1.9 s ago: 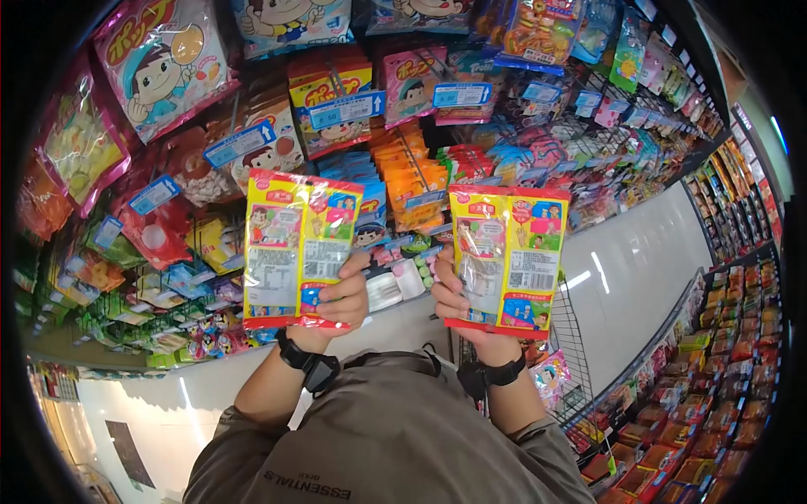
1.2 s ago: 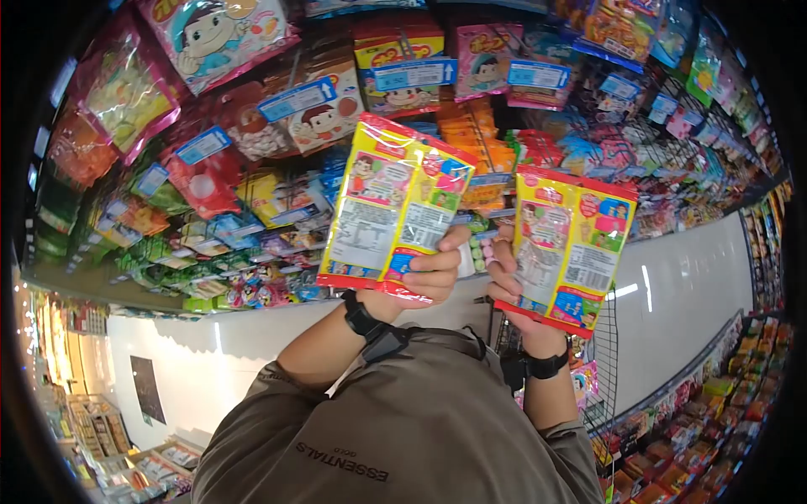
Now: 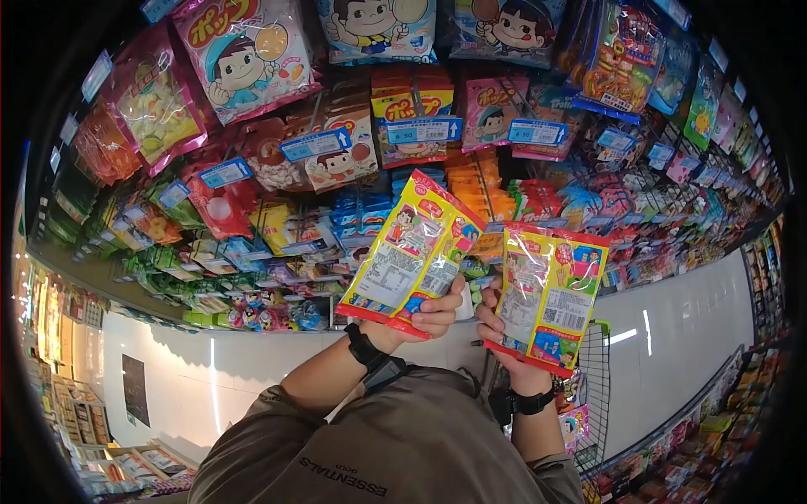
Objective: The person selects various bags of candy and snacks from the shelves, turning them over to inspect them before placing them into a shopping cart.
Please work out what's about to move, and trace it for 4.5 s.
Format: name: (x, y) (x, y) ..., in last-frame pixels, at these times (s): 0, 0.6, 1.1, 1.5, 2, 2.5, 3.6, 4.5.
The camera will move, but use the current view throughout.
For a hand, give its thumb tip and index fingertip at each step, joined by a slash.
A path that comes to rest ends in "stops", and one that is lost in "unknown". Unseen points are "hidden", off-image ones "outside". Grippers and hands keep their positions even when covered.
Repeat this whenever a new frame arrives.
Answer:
yellow lollipop bag: (411, 255) (417, 259) (474, 277) (475, 277) (443, 268) hidden hidden hidden
yellow lollipop bag: (547, 297) (556, 295) (582, 294) (583, 298) (482, 289) (484, 276) (563, 425) (563, 429)
left hand: (430, 268)/(455, 289) (438, 271)/(453, 293) (446, 266)/(454, 264) (449, 268)/(457, 264) (448, 274)/(464, 274) (480, 304)/(475, 269) (414, 304)/(419, 300) (423, 282)/(428, 279)
right hand: (543, 289)/(498, 285) (546, 288)/(514, 296) (580, 296)/(550, 288) (586, 294)/(550, 283) (519, 288)/(526, 291) (515, 290)/(536, 279) (554, 432)/(554, 430) (518, 451)/(507, 462)

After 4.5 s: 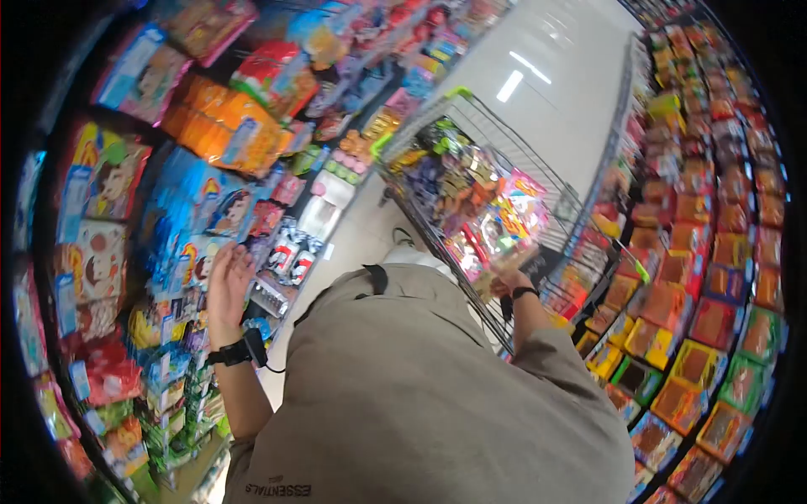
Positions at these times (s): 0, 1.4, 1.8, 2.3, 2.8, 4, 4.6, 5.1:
brown and white lollipop bag: (96, 261) (83, 262) (95, 257) (101, 277) (119, 299) (177, 310) (175, 348) (200, 349)
brown and white lollipop bag: (92, 263) (80, 277) (92, 268) (97, 291) (114, 310) (207, 259) (392, 196) (465, 230)
left hand: (228, 254)/(234, 243) (88, 292)/(84, 295) (98, 282)/(95, 272) (98, 309)/(87, 294) (114, 332)/(101, 313) (179, 353)/(171, 322) (191, 351)/(201, 347) (234, 364)/(247, 374)
right hand: (494, 264)/(495, 280) (395, 227)/(393, 240) (374, 252)/(373, 263) (350, 263)/(353, 271) (330, 262)/(335, 270) (222, 306)/(213, 261) (373, 258)/(329, 281) (436, 281)/(406, 306)

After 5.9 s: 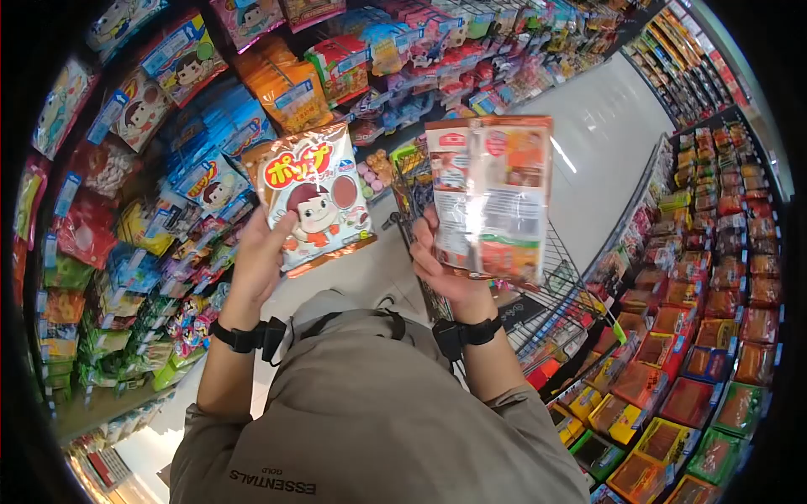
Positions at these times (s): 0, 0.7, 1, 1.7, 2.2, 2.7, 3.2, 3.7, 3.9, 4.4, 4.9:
brown and white lollipop bag: (310, 198) (339, 203) hidden hidden hidden hidden hidden hidden hidden hidden hidden
brown and white lollipop bag: (489, 198) (394, 211) (395, 214) (510, 226) (499, 264) (465, 264) stops
left hand: (295, 213)/(295, 195) (346, 220)/(357, 201) (396, 241)/(386, 202) (384, 233)/(387, 199) (343, 192)/(349, 199) (305, 194)/(314, 205) (268, 191)/(281, 197) (210, 200)/(216, 208) (179, 195)/(186, 198) (146, 143)/(161, 159) (173, 104)/(183, 108)
right hand: (485, 214)/(441, 222) (418, 223)/(424, 214) (419, 227)/(442, 215) (510, 245)/(513, 237) (497, 272)/(492, 268) (458, 290)/(457, 306) (456, 263)/(457, 268) (421, 240)/(421, 244) (399, 231)/(399, 236) (351, 242)/(350, 246) (350, 278)/(349, 281)

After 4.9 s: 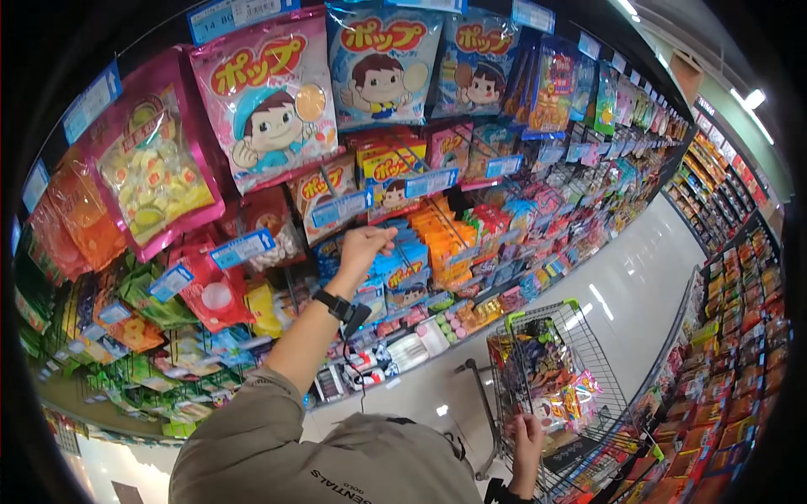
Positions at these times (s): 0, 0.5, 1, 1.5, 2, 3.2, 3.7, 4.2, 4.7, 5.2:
brown and white lollipop bag: hidden hidden hidden hidden hidden (324, 191) (323, 187) (337, 219) (445, 333) (485, 358)
brown and white lollipop bag: (327, 198) (327, 198) (327, 198) (327, 198) (327, 198) (326, 197) (327, 192) (345, 219) (453, 331) (526, 355)
left hand: (391, 229)/(393, 236) (372, 206)/(378, 217) (361, 230)/(363, 215) (403, 207)/(371, 187) (402, 199)/(396, 187) (326, 207)/(294, 194) (329, 212)/(302, 201) (345, 234)/(336, 221) (447, 362)/(434, 331) (489, 374)/(464, 347)
right hand: (520, 418)/(516, 420) (501, 408)/(497, 410) (492, 391)/(488, 392) (492, 396)/(489, 396) (529, 395)/(524, 396) (526, 395)/(522, 397) (523, 405)/(519, 406) (525, 402)/(520, 405) (520, 394)/(516, 390) (518, 387)/(524, 367)

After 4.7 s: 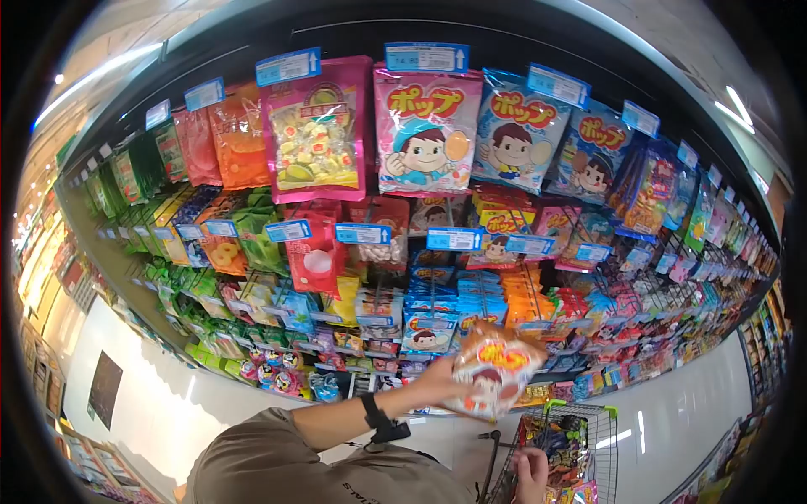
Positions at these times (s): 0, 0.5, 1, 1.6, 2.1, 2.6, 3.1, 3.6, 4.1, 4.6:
brown and white lollipop bag: (490, 370) (513, 407) (475, 398) (488, 410) (497, 408) (508, 410) (515, 421) (534, 406) (544, 426) hidden
brown and white lollipop bag: (498, 374) (548, 425) (618, 462) (609, 452) (607, 451) (610, 452) (605, 451) (600, 452) (533, 437) (552, 460)
left hand: (481, 393)/(482, 367) (510, 420)/(501, 393) (499, 395)/(510, 403) (520, 414)/(518, 419) (524, 411)/(521, 423) (530, 414)/(527, 426) (530, 416)/(546, 420) (521, 402)/(518, 395) (547, 463)/(546, 433) (544, 466)/(546, 441)
right hand: (526, 456)/(525, 451) (528, 447)/(541, 433) (591, 457)/(584, 457) (584, 453)/(571, 458) (582, 453)/(571, 460) (585, 453)/(573, 459) (592, 456)/(578, 459) (598, 453)/(585, 459) (556, 446)/(556, 440) (561, 475)/(562, 464)

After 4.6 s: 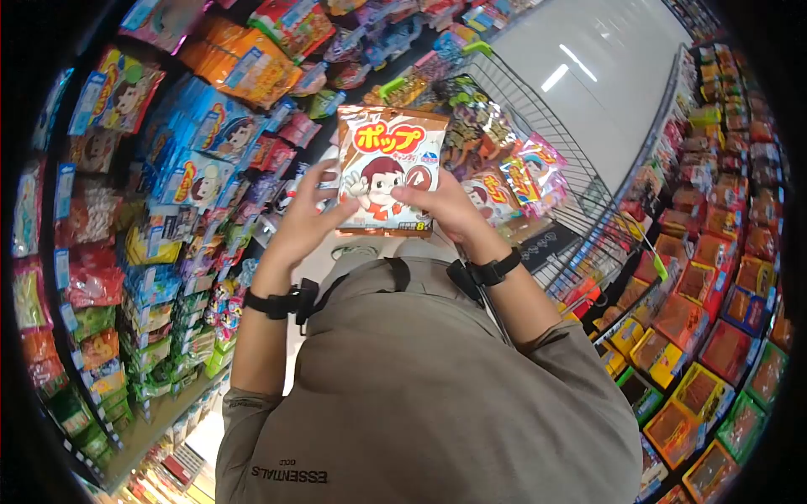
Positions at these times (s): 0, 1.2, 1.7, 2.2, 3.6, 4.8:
brown and white lollipop bag: (390, 171) (485, 195) (485, 195) (485, 195) (485, 195) hidden
red bag of wrapped candies: hidden hidden hidden (85, 220) (82, 223) (141, 300)
red bag of wrapped candies: (93, 208) (93, 208) (93, 208) (96, 211) (93, 212) (159, 281)
left hand: (354, 202)/(336, 165) (259, 222)/(267, 217) (161, 257)/(156, 249) (100, 224)/(86, 242) (94, 230)/(93, 227) (150, 312)/(150, 285)
right hand: (398, 194)/(396, 171) (469, 209)/(470, 217) (457, 221)/(467, 223) (433, 241)/(448, 235) (394, 311)/(409, 315) (370, 291)/(380, 279)

